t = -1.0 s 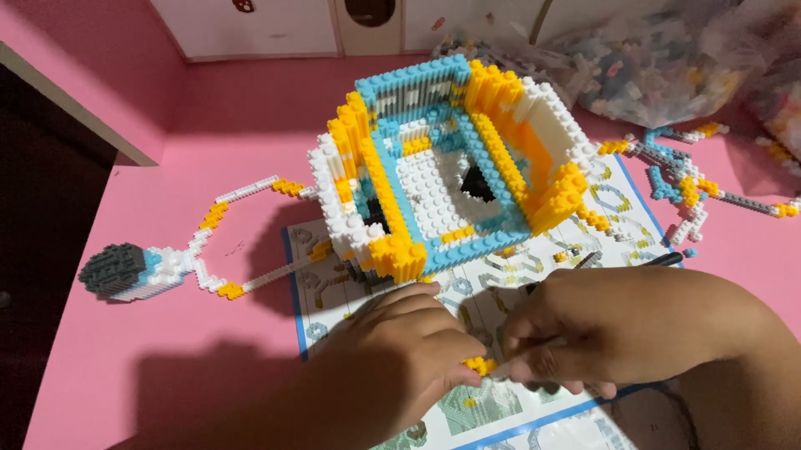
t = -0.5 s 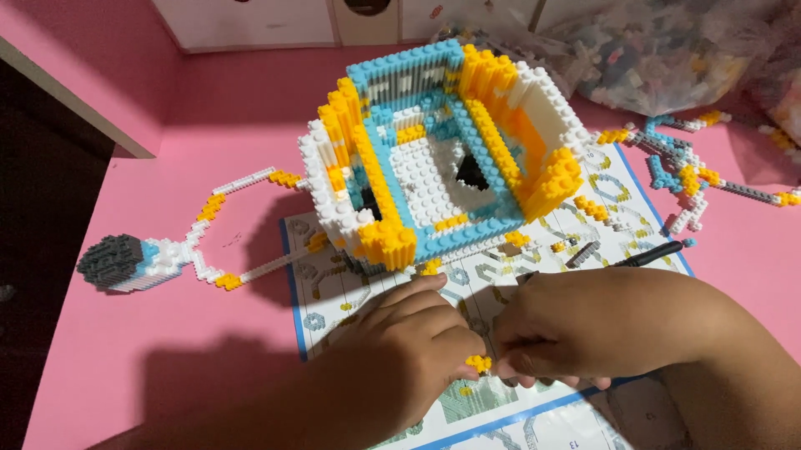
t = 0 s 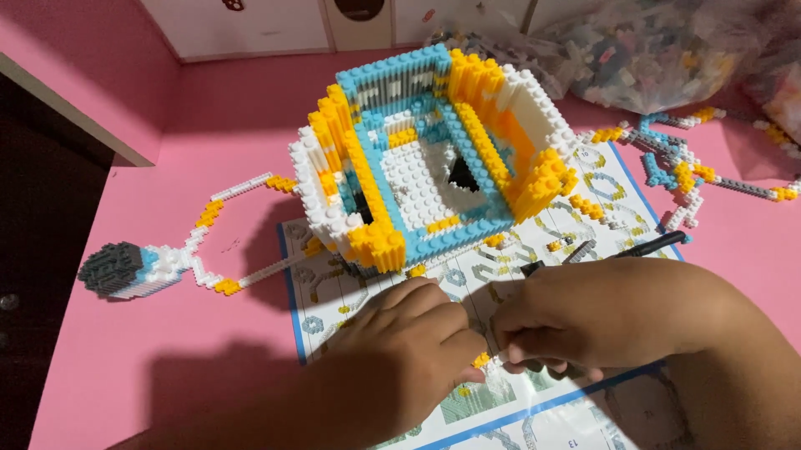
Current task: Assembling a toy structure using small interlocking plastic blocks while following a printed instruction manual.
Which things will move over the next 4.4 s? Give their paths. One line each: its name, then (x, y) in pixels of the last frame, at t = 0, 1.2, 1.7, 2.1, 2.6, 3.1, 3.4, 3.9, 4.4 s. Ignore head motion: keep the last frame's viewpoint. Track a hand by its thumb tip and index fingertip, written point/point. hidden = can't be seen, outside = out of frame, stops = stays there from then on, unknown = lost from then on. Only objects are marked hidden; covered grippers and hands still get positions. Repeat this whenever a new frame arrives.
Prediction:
small yellow block cluster: (481, 360) (477, 350) (477, 340) (464, 355) stops
short white block strip: hidden hidden (500, 352) (510, 304) (513, 328) (505, 326) (500, 324) (490, 322) (474, 324)
left hand: (482, 374)/(455, 362) (477, 359)/(461, 356) (484, 356)/(475, 345) (486, 383)/(490, 300) (483, 393)/(490, 323) (484, 388)/(461, 341) (489, 366)/(473, 334) (473, 340)/(444, 342) (455, 321)/(457, 294)
right hand: (518, 353)/(539, 377) (536, 342)/(534, 329) (509, 349)/(524, 359) (521, 319)/(546, 327) (528, 266)/(570, 250) (551, 295)/(596, 284) (552, 312)/(554, 313) (498, 349)/(489, 338) (535, 302)/(543, 308)

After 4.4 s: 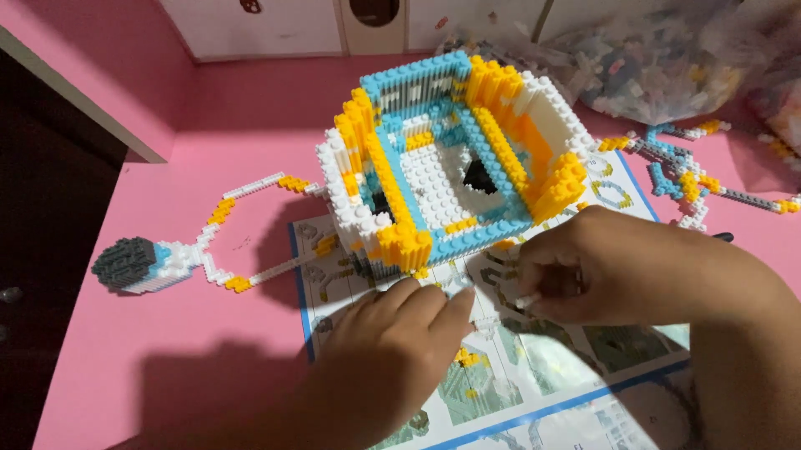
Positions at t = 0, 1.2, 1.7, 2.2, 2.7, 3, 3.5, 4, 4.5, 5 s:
large blue, yellow and white block structure: (451, 166) (456, 171) (456, 169) (454, 173) (458, 175) (458, 176) (459, 174) (461, 173) (449, 152) (445, 141)
curved white, yellow and gray block section: hidden (388, 326) (441, 307) (445, 308) (495, 282) (499, 283) stops
left hand: (463, 323)/(466, 296) (405, 282)/(344, 145) (399, 282)/(338, 142) (396, 284)/(336, 143) (398, 285)/(339, 143) (399, 291)/(335, 143) (405, 288)/(334, 142) (405, 284)/(335, 145) (399, 283)/(327, 135) (416, 271)/(312, 179)
right hand: (541, 306)/(550, 312) (436, 365)/(449, 299) (515, 363)/(550, 326) (512, 361)/(517, 348) (549, 322)/(565, 314) (550, 300)/(558, 292) (552, 299)/(567, 290) (560, 297)/(562, 293) (577, 314)/(564, 316) (633, 337)/(638, 296)

